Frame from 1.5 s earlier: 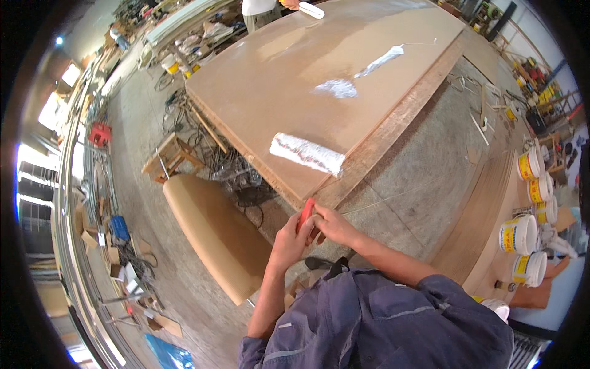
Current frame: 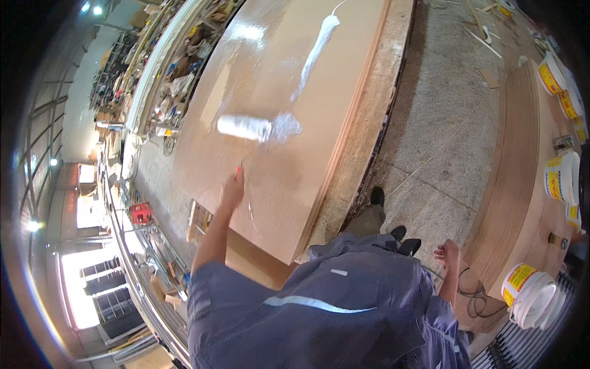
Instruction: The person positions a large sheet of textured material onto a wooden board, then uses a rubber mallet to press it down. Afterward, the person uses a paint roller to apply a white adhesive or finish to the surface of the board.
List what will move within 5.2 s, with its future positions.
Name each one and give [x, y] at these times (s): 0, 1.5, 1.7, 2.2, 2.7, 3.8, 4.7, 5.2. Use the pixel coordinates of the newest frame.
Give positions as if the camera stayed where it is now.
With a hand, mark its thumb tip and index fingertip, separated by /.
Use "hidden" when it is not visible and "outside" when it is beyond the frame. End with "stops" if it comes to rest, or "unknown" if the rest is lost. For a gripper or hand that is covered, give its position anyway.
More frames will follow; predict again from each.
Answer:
white paint roller with red handle: [244, 128] [317, 88] [290, 166] [336, 81] [345, 57] [207, 94] [230, 208] [259, 42]
left hand: [242, 170]/[240, 182] [305, 138]/[295, 148] [286, 228]/[280, 230] [326, 124]/[311, 142] [328, 96]/[312, 114] [214, 104]/[217, 117] [245, 248]/[248, 259] [261, 65]/[256, 81]
right hand: [446, 243]/[442, 243] [445, 252]/[441, 256] [456, 231]/[452, 234] [444, 266]/[440, 267] [443, 263]/[438, 262] [455, 247]/[452, 249] [452, 188]/[450, 187] [456, 234]/[453, 238]

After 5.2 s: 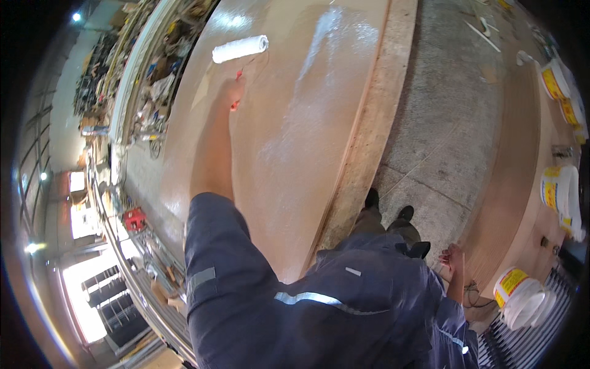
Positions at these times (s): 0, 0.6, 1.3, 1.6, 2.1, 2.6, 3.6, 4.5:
white paint roller with red handle: [240, 49] [259, 170] [280, 13] outside [308, 26] [332, 2] [337, 52] outside
left hand: [244, 78]/[240, 96] [267, 230]/[264, 233] [273, 37]/[259, 59] outside [311, 63]/[297, 84] [329, 24]/[314, 44] [346, 97]/[331, 110] [339, 6]/[327, 21]
right hand: [451, 246]/[448, 250] [454, 214]/[451, 215] [476, 207]/[472, 209] [479, 191]/[475, 195] [480, 131]/[477, 134] [484, 146]/[481, 149] [486, 141]/[482, 145] [475, 179]/[471, 180]

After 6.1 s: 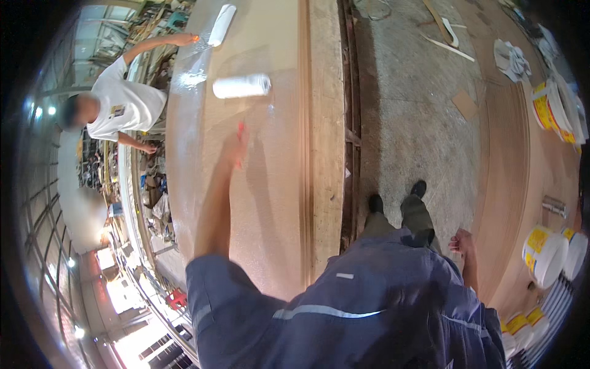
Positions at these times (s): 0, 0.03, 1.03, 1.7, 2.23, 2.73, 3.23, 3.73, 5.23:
white paint roller with red handle: [242, 87] [242, 97] [281, 1] [265, 73] [255, 99] outside [245, 30] [235, 58] [264, 11]
left hand: [247, 126]/[243, 144] [248, 140]/[245, 157] [281, 27]/[272, 49] [279, 119]/[273, 131] [269, 138]/[266, 157] outside/[247, 3] [254, 56]/[249, 73] [251, 78]/[254, 96] [275, 20]/[268, 31]
right hand: [458, 231]/[455, 235] [458, 229]/[455, 233] [472, 164]/[468, 167] [461, 137]/[459, 142] [443, 96]/[442, 102] [467, 109]/[464, 115] [447, 75]/[447, 81] [442, 47]/[440, 51] [418, 16]/[417, 20]

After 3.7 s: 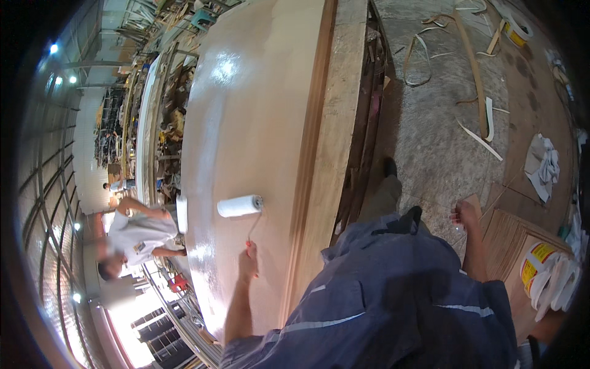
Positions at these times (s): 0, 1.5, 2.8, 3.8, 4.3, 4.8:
white paint roller with red handle: [240, 206] [269, 138] [248, 215] [286, 0] [295, 23] outside
left hand: [253, 244]/[256, 259] [276, 188]/[269, 194] [259, 259]/[255, 269] [272, 38]/[266, 40] [286, 67]/[282, 68] [324, 31]/[317, 39]
right hand: [458, 204]/[455, 203] [455, 153]/[451, 153] [466, 154]/[463, 160] [463, 120]/[463, 124] [470, 104]/[468, 110] [408, 21]/[407, 27]

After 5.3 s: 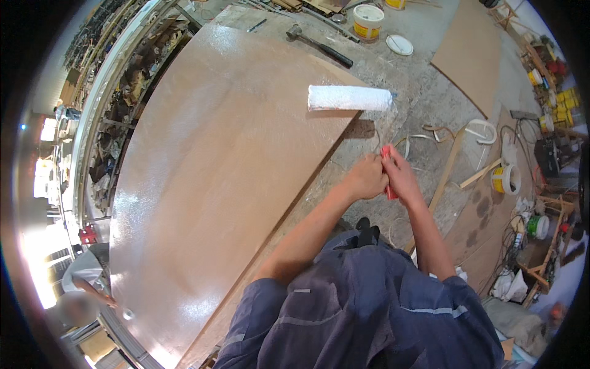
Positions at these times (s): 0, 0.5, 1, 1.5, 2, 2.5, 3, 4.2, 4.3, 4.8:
white paint roller with red handle: [350, 99] [342, 86] [258, 46] [347, 96] [288, 66] [190, 36] [234, 52] [159, 104] [149, 103] [152, 118]
left hand: [389, 172]/[381, 166] [317, 229]/[316, 230] [303, 228]/[302, 238] [301, 224]/[301, 235] [298, 223]/[303, 236] [300, 227]/[303, 235] [293, 222]/[300, 233] [303, 249]/[302, 261] stops
right hand: [387, 156]/[385, 144] [400, 108]/[396, 110] [308, 45]/[307, 47] [415, 119]/[405, 110] [354, 66]/[345, 60] [213, 29]/[219, 32] [289, 42]/[282, 39] [189, 87]/[190, 87] [172, 89]/[175, 89] [182, 110]/[186, 109]

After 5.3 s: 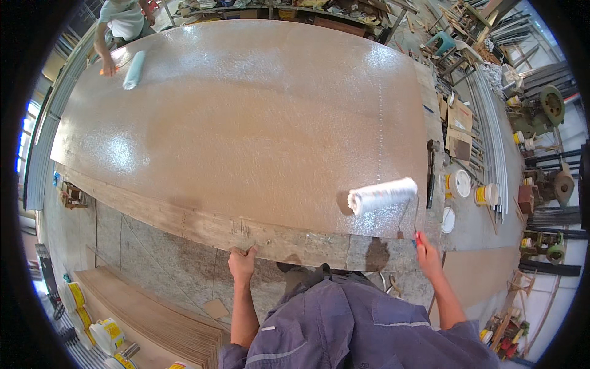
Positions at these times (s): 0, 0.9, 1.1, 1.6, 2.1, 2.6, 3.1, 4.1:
white paint roller with red handle: [383, 196] [361, 33] [354, 38] [366, 153] [364, 169] [276, 47] [293, 151] [135, 173]
left hand: [256, 248]/[243, 257] [255, 254]/[244, 262] [254, 251]/[244, 261] [253, 246]/[242, 254] [255, 246]/[244, 252] [255, 248]/[245, 257] [252, 244]/[245, 253] [296, 326]/[300, 328]
right hand: [419, 244]/[418, 234] [373, 53]/[373, 55] [365, 62]/[365, 65] [409, 205]/[405, 192] [409, 218]/[406, 204] [301, 63]/[303, 66] [359, 182]/[353, 170] [165, 168]/[165, 162]

